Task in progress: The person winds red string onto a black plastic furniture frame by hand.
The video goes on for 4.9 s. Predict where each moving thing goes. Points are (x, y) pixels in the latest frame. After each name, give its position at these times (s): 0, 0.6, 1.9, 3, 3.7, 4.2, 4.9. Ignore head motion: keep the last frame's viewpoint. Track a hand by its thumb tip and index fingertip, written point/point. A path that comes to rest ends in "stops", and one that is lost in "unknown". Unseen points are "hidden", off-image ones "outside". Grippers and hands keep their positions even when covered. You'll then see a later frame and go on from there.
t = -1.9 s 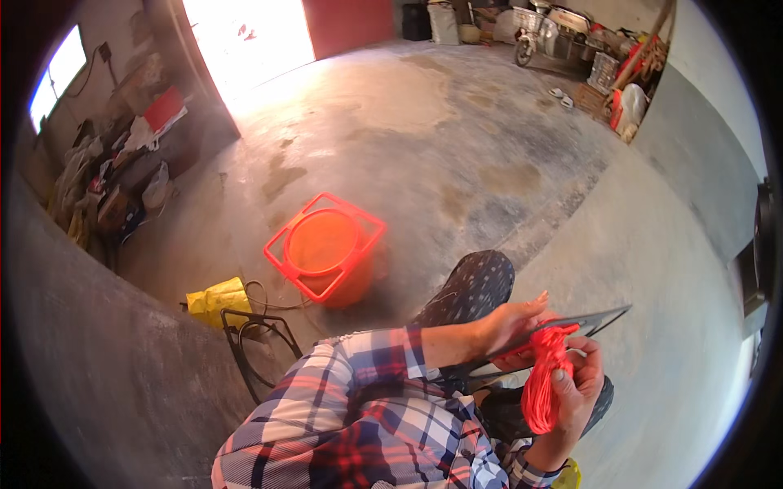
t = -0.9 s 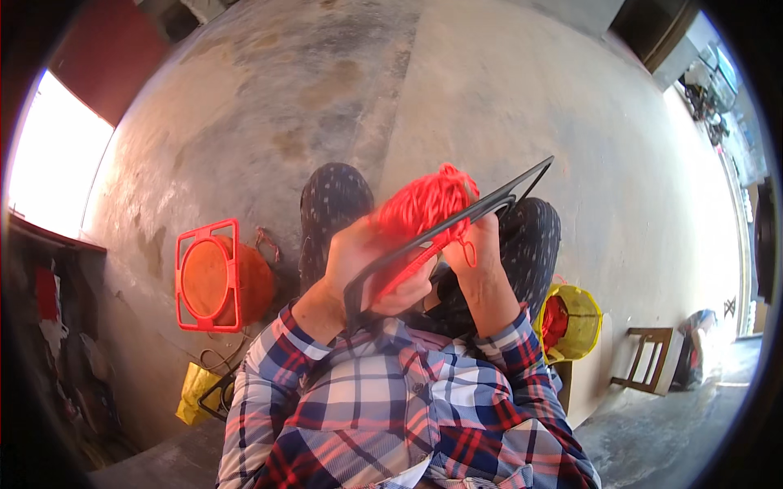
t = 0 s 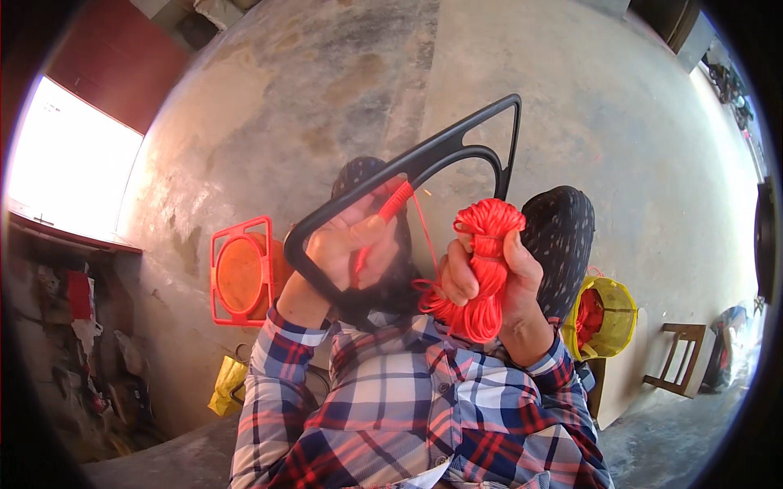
black plastic frame with ring: (422, 226) (422, 220) (426, 215) (479, 232) (433, 217) (395, 212) (426, 209)
bundle of red string: (477, 269) (472, 260) (509, 218) (464, 177) (496, 253) (538, 248) (421, 264)
left hand: (377, 214)/(403, 181) (376, 174)/(383, 223) (366, 192)/(389, 167) (368, 189)/(472, 232) (395, 222)/(420, 194) (345, 198)/(358, 167) (335, 186)/(402, 181)
right hand: (522, 229)/(460, 228) (502, 218)/(458, 223) (552, 183)/(521, 177) (508, 161)/(478, 150) (545, 224)/(484, 223) (573, 195)/(531, 201) (428, 272)/(415, 210)

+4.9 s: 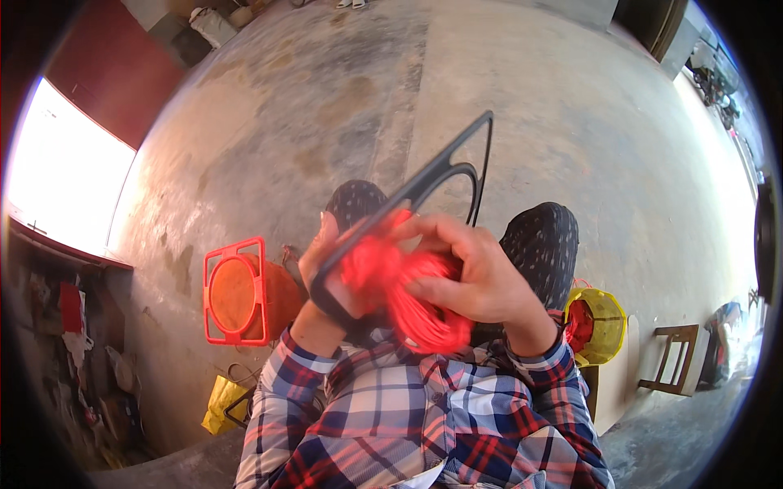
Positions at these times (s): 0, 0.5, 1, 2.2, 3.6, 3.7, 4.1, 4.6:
black plastic frame with ring: (414, 232) (462, 281) (404, 233) (377, 231) (419, 241) (421, 243) (414, 242) (397, 235)
bundle of red string: (410, 284) (418, 284) (533, 255) (498, 280) (431, 175) (432, 184) (430, 185) (547, 234)
left hand: (328, 211)/(390, 206) (421, 288)/(419, 233) (317, 211)/(374, 202) (315, 201)/(339, 188) (363, 282)/(374, 252) (363, 283)/(375, 254) (364, 286)/(381, 292) (347, 277)/(348, 248)
right hand: (416, 291)/(403, 234) (441, 241)/(404, 224) (554, 213)/(526, 208) (518, 231)/(492, 261) (468, 169)/(439, 171) (456, 181)/(440, 191) (432, 210)/(439, 166) (567, 205)/(536, 227)

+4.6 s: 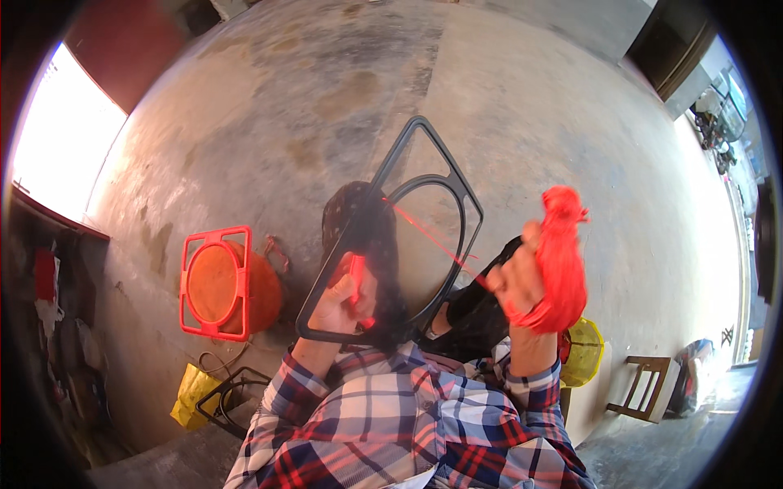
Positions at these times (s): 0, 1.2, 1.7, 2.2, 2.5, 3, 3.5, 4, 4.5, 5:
black plastic frame with ring: (406, 244) (415, 255) (425, 262) (428, 258) (415, 258) (432, 264) (437, 266) (436, 265) (435, 265) (419, 259)
bundle of red string: (557, 263) (443, 243) (399, 215) (441, 207) (513, 299) (427, 246) (405, 227) (449, 214) (488, 213) (470, 273)
left hand: (349, 283)/(353, 252) (370, 245)/(373, 244) (380, 258)/(383, 250) (385, 259)/(386, 247) (367, 243)/(367, 244) (394, 257)/(392, 256) (401, 270)/(405, 259) (406, 271)/(406, 266) (398, 274)/(396, 266) (376, 245)/(378, 254)
right hand: (577, 237)/(551, 256) (448, 222)/(435, 217) (437, 217)/(426, 202) (456, 219)/(458, 188) (568, 270)/(509, 254) (428, 230)/(424, 219) (431, 247)/(461, 209) (464, 233)/(480, 201) (532, 228)/(523, 205) (495, 261)/(489, 236)

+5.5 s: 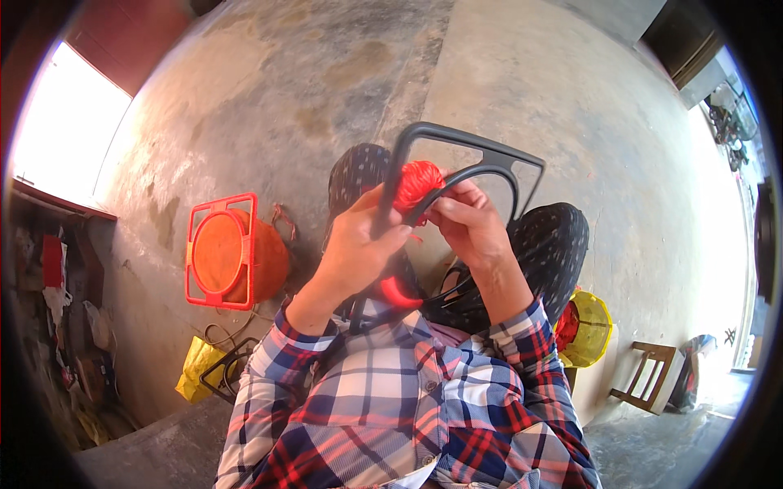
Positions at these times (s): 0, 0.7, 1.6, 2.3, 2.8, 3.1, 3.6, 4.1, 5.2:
black plastic frame with ring: (443, 230) (436, 226) (444, 229) (419, 223) (414, 222) (440, 228) (449, 234) (405, 220) (449, 231)
bundle of red string: (417, 189) (515, 202) (408, 184) (515, 261) (492, 239) (429, 198) (431, 192) (560, 290) (472, 183)
left hand: (405, 230)/(399, 233) (395, 224)/(396, 220) (407, 229)/(411, 207) (375, 208)/(377, 206) (356, 202)/(355, 213) (400, 228)/(398, 228) (423, 234)/(430, 215) (360, 204)/(362, 209) (409, 232)/(411, 222)
right hand: (445, 197)/(430, 172) (543, 224)/(531, 174) (453, 206)/(455, 184) (563, 243)/(522, 207) (495, 218)/(485, 218) (435, 195)/(432, 190) (432, 219)/(450, 178) (597, 256)/(542, 250) (489, 196)/(506, 158)

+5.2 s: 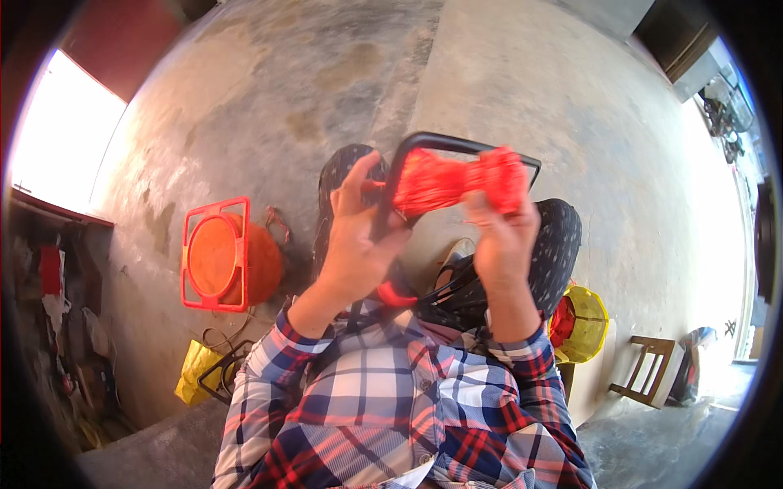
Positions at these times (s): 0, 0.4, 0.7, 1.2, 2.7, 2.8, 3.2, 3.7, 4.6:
black plastic frame with ring: (438, 230) (399, 218) (420, 224) (435, 233) (430, 228) (436, 233) (411, 221) (431, 228) (432, 226)
bundle of red string: (459, 181) (491, 277) (443, 215) (412, 183) (400, 177) (413, 183) (500, 246) (427, 206) (462, 194)
left hand: (398, 232)/(400, 222) (348, 203)/(351, 207) (380, 218)/(381, 218) (412, 234)/(409, 228) (404, 225)/(401, 220) (410, 228)/(407, 222) (372, 211)/(371, 210) (393, 219)/(391, 224) (394, 224)/(394, 222)
right hand: (475, 193)/(492, 155) (514, 249)/(474, 231) (446, 192)/(439, 188) (426, 216)/(443, 178) (430, 213)/(445, 186) (424, 213)/(440, 180) (541, 232)/(489, 197) (434, 199)/(426, 184) (493, 230)/(494, 179)

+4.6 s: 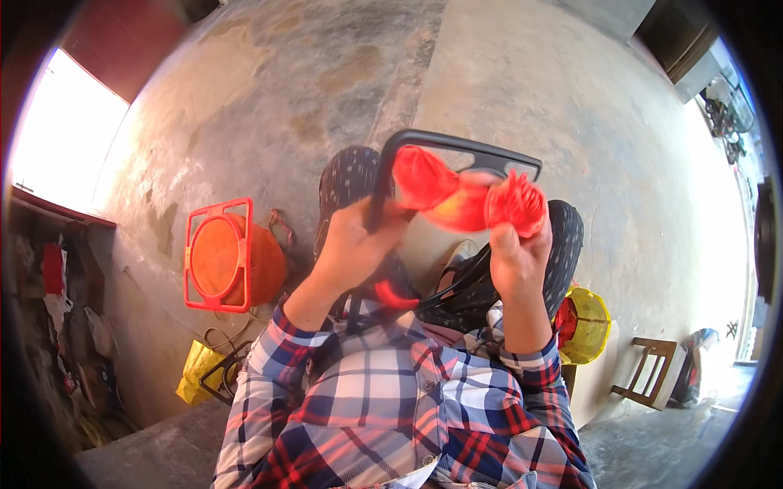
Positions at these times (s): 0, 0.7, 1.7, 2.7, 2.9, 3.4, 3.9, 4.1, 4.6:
black plastic frame with ring: (437, 227) (406, 218) (441, 234) (398, 219) (413, 221) (443, 235) (437, 232) (411, 221) (417, 221)
bundle of red string: (467, 196) (498, 242) (471, 176) (535, 292) (487, 268) (416, 191) (465, 179) (556, 237) (467, 228)
left hand: (399, 225)/(398, 223) (345, 200)/(348, 209) (407, 236)/(409, 229) (345, 198)/(347, 204) (359, 199)/(357, 211) (410, 226)/(411, 211) (402, 223)/(405, 202) (365, 207)/(368, 200) (368, 210)/(371, 215)
right hand: (499, 232)/(500, 181) (513, 210)/(503, 203) (491, 197)/(497, 161) (551, 268)/(541, 265) (485, 248)/(491, 247) (449, 201)/(437, 183) (480, 206)/(490, 174) (610, 227)/(564, 186) (466, 209)/(466, 199)

